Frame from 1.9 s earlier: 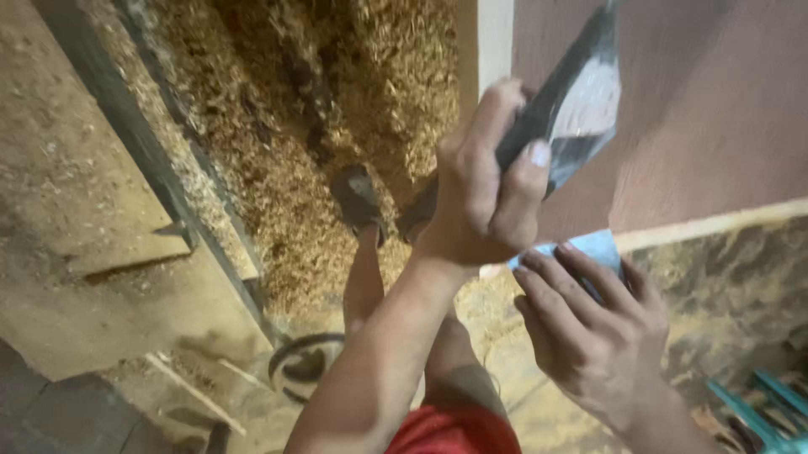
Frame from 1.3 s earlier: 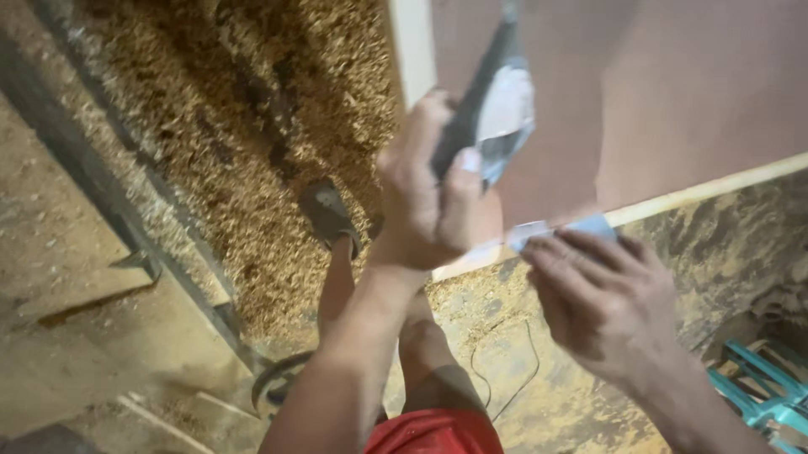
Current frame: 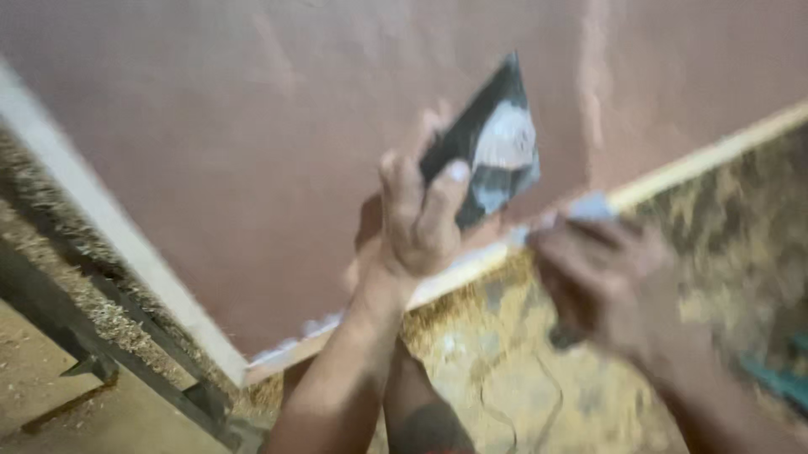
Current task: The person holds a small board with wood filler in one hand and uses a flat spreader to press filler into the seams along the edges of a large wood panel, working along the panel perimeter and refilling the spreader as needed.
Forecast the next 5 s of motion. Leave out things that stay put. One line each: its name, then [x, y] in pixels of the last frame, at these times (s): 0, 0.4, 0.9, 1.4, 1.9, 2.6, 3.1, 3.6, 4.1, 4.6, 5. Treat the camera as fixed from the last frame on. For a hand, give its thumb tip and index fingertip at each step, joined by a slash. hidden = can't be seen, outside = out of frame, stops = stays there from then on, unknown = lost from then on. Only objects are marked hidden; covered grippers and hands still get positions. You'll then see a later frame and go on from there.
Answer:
dark square plate with filler: [486, 145] [562, 132] [594, 91] [528, 124] [691, 78] [691, 55] [687, 55] [546, 128] [425, 188] [353, 252] [316, 332]
flat blue-gray metal spreader: [571, 227] [603, 214] [653, 195] [696, 171] [733, 142] [770, 125] [761, 112] [721, 118] [627, 171] [559, 210] [518, 219]
left hand: [484, 176]/[471, 164] [539, 150]/[543, 137] [577, 100]/[584, 96] [502, 137]/[487, 130] [656, 85]/[652, 87] [666, 64]/[652, 70] [656, 61]/[646, 64] [505, 135]/[505, 113] [377, 221]/[383, 190] [310, 290]/[322, 267] [277, 374]/[275, 320]
right hand: [525, 252]/[527, 237] [558, 245]/[558, 232] [613, 232]/[612, 212] [651, 206]/[653, 185] [682, 175]/[679, 157] [734, 150]/[728, 138] [722, 148]/[713, 126] [680, 147]/[674, 135] [592, 194]/[589, 186] [544, 221]/[540, 212] [474, 229]/[471, 221]

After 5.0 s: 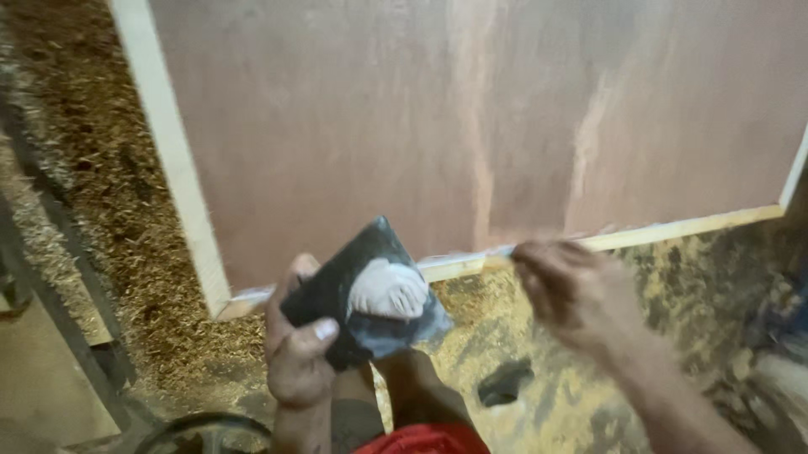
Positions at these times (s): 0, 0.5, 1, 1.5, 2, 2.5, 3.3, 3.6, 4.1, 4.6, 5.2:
dark square plate with filler: [366, 299] [314, 362] [118, 326] [67, 303] [195, 337] [327, 390] [303, 338] [372, 310] [555, 253] [618, 249] [663, 225]
flat blue-gray metal spreader: [549, 255] [461, 264] [390, 266] [330, 320] [424, 382] [405, 435] [509, 284] [560, 279] [684, 257] [734, 260] [730, 280]
left hand: [322, 327]/[330, 278] [267, 396]/[273, 350] [31, 366]/[66, 298] outside/[22, 279] [142, 359]/[183, 316] [289, 398]/[313, 357] [262, 332]/[272, 289] [332, 314]/[340, 279] [548, 246]/[533, 223] [613, 239]/[594, 225] [643, 231]/[647, 202]
right hand: [510, 253]/[505, 247] [443, 261]/[447, 254] [364, 277]/[371, 265] [303, 339]/[306, 318] [492, 370]/[448, 342] outside/[423, 427] [481, 302]/[484, 279] [544, 292]/[538, 274] [663, 271]/[665, 255] [710, 273]/[707, 258] [725, 325]/[726, 299]

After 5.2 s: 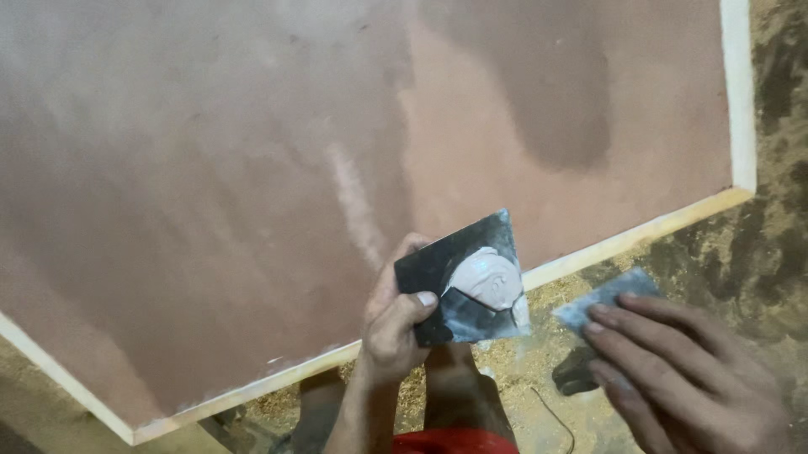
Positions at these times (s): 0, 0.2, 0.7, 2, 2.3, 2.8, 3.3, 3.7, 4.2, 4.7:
dark square plate with filler: [465, 281] [415, 334] [424, 366] [595, 161] [610, 158] [608, 154] [586, 165] [590, 165] [595, 164] [598, 163]
flat blue-gray metal spreader: [610, 306] [533, 340] [507, 446] [734, 244] [763, 199] [735, 235] [730, 229] [765, 207] [762, 204] [743, 216]
left hand: [428, 301]/[450, 254] [381, 355]/[413, 306] [402, 390]/[393, 379] [555, 169]/[572, 151] [569, 169]/[589, 139] [565, 165]/[591, 141] [545, 171]/[564, 145] [545, 171]/[570, 145] [550, 172]/[577, 146] [552, 169]/[579, 141]
right hand: [602, 369]/[601, 335] [512, 401]/[511, 364] outside/[474, 441] [694, 270]/[695, 252] [718, 239]/[717, 211] [722, 261]/[712, 236] [685, 245]/[705, 226] [742, 224]/[744, 206] [724, 224]/[721, 206] [701, 254]/[709, 223]

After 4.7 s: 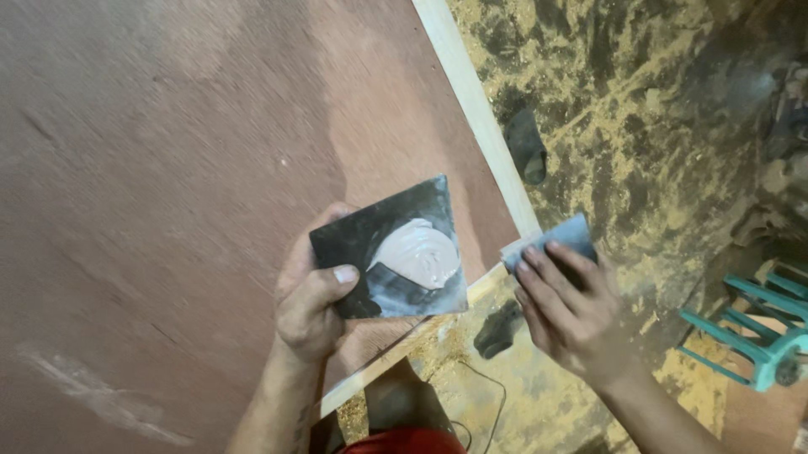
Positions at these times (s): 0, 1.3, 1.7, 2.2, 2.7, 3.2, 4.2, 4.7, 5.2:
dark square plate with filler: [393, 253] [395, 239] [388, 264] [342, 413] outside outside outside outside outside
flat blue-gray metal spreader: [553, 252] [567, 258] [531, 288] [461, 435] outside outside outside outside outside
left hand: [340, 277]/[371, 226] [338, 267]/[359, 198] [344, 292]/[369, 232] [301, 435]/[316, 388] outside outside outside outside outside
right hand: [526, 293]/[526, 265] [534, 293]/[535, 266] [526, 337]/[517, 305] [485, 453]/[464, 391] outside outside outside outside outside

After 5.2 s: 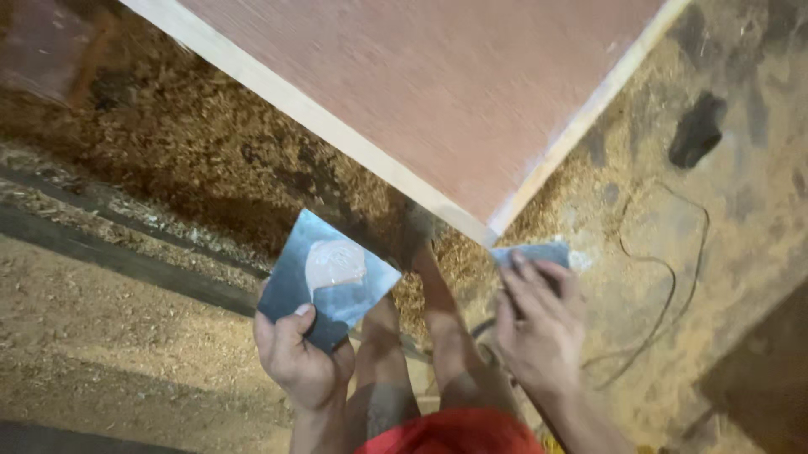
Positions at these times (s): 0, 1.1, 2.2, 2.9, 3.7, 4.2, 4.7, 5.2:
dark square plate with filler: [326, 279] outside hidden hidden hidden hidden hidden hidden
flat blue-gray metal spreader: [533, 265] [17, 257] hidden hidden hidden hidden hidden hidden
left hand: [311, 308]/[310, 300] outside unknown
right hand: [500, 289]/[505, 259] [64, 312]/outside unknown

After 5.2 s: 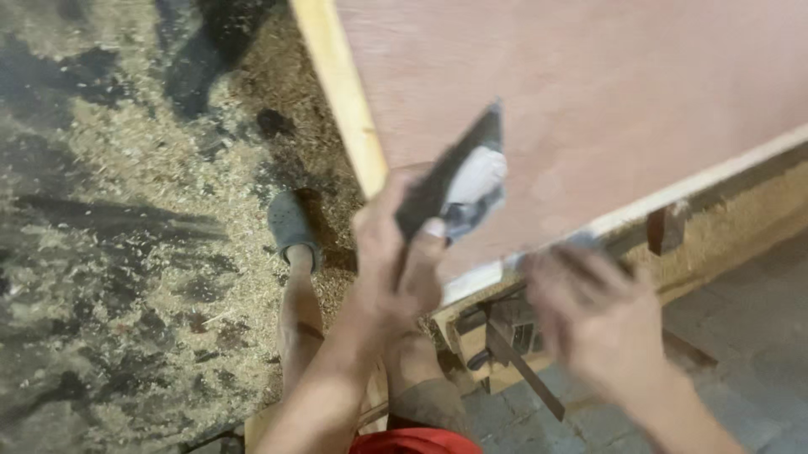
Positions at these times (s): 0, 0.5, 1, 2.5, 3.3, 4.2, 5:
dark square plate with filler: [457, 180] [546, 165] [649, 134] [448, 163] [423, 207] [659, 119] [781, 53]
flat blue-gray metal spreader: [558, 259] [630, 226] [677, 218] [608, 228] [498, 342] [728, 185] [790, 165]
left hand: [423, 214]/[446, 191] [524, 188]/[529, 164] [625, 157]/[636, 111] [412, 206]/[398, 144] [389, 243]/[386, 187] [641, 141]/[637, 86] [766, 70]/[762, 51]
right hand: [537, 285]/[531, 256] [602, 261]/[592, 232] [646, 239]/[644, 220] [585, 252]/[572, 238] [476, 385]/[464, 341] [682, 200]/[695, 179] [737, 176]/[748, 162]

